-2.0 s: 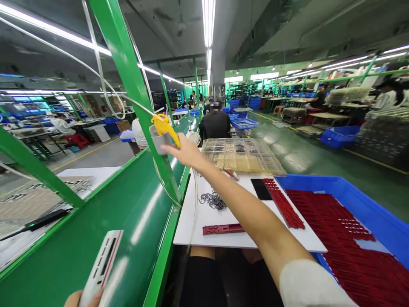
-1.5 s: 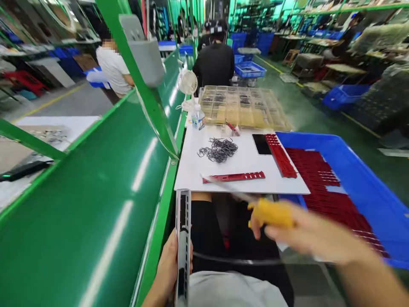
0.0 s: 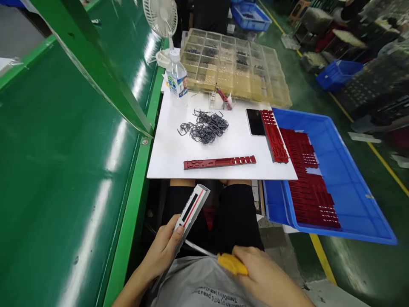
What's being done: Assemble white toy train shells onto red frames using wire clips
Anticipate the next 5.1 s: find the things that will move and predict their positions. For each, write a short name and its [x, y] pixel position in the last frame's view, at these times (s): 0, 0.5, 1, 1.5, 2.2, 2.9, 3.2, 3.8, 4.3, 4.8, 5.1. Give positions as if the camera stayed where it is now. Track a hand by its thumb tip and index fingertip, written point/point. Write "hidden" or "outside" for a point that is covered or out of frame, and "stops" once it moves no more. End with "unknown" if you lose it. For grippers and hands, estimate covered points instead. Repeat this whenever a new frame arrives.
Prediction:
white toy train shell: [189, 215] [181, 216] [173, 218] [234, 229] [241, 178] [226, 157] [228, 157] [225, 160] [227, 185] [230, 235] [231, 249]

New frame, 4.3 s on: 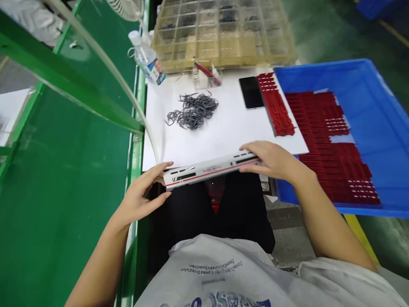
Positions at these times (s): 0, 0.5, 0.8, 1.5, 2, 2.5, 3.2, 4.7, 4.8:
white toy train shell: [211, 170] [220, 219] [223, 233] [216, 237] [216, 241] [229, 246] [218, 232] [203, 221] [202, 221]
red plastic train frame: hidden hidden hidden [204, 247] [206, 250] [215, 243] hidden hidden hidden
left hand: [171, 190]/[172, 163] [184, 240]/[189, 211] [193, 250]/[203, 225] [200, 249]/[201, 249] [199, 256]/[201, 254] [199, 257]/[201, 257] [199, 244]/[201, 248] [179, 239]/[180, 216] [193, 241]/[187, 209]
right hand: [237, 169]/[237, 153] [243, 220]/[250, 210] [238, 239]/[241, 221] [206, 252]/[201, 237] [210, 255]/[199, 238] [218, 253]/[205, 240] [211, 238]/[203, 217] [214, 229]/[227, 207] [209, 232]/[222, 208]

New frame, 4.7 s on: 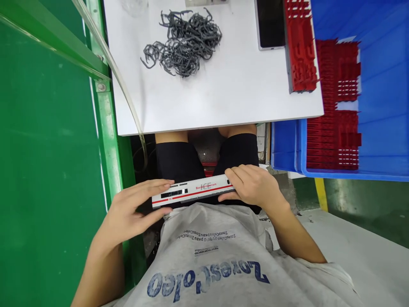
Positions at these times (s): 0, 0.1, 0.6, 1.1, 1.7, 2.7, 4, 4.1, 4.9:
white toy train shell: [201, 188] [200, 188] [216, 186] [187, 180] [167, 169] [189, 166] [195, 176] [198, 181] [99, 163]
dark grey wire clip: hidden hidden hidden hidden [180, 19] [227, 86] hidden hidden hidden
left hand: [174, 208]/[174, 185] [190, 209]/[182, 177] [204, 201]/[195, 196] [202, 195]/[192, 185] [173, 171]/[185, 166] [199, 185]/[187, 186] [204, 194]/[197, 190] [206, 197]/[200, 193] [136, 190]/[137, 163]
right hand: [213, 196]/[227, 174] [208, 199]/[221, 176] [226, 181]/[241, 177] [209, 88]/[207, 84] [172, 16]/[182, 26] [226, 94]/[220, 91] [209, 176]/[200, 155] [212, 182]/[203, 160] [187, 151]/[187, 145]

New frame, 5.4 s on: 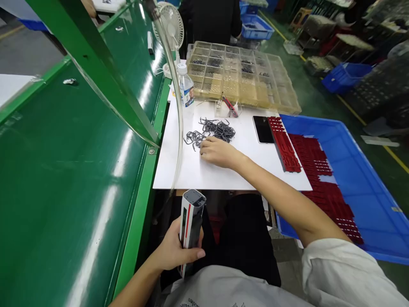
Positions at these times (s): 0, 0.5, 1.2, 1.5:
white toy train shell: [191, 226] [204, 215] [217, 237] [241, 257]
left hand: [205, 256]/[196, 242] [208, 228]/[207, 224] [221, 254]/[216, 248] [238, 277]/[229, 273]
right hand: [206, 155]/[206, 161] [214, 152]/[214, 149] [238, 238]/[228, 222] [273, 257]/[261, 240]

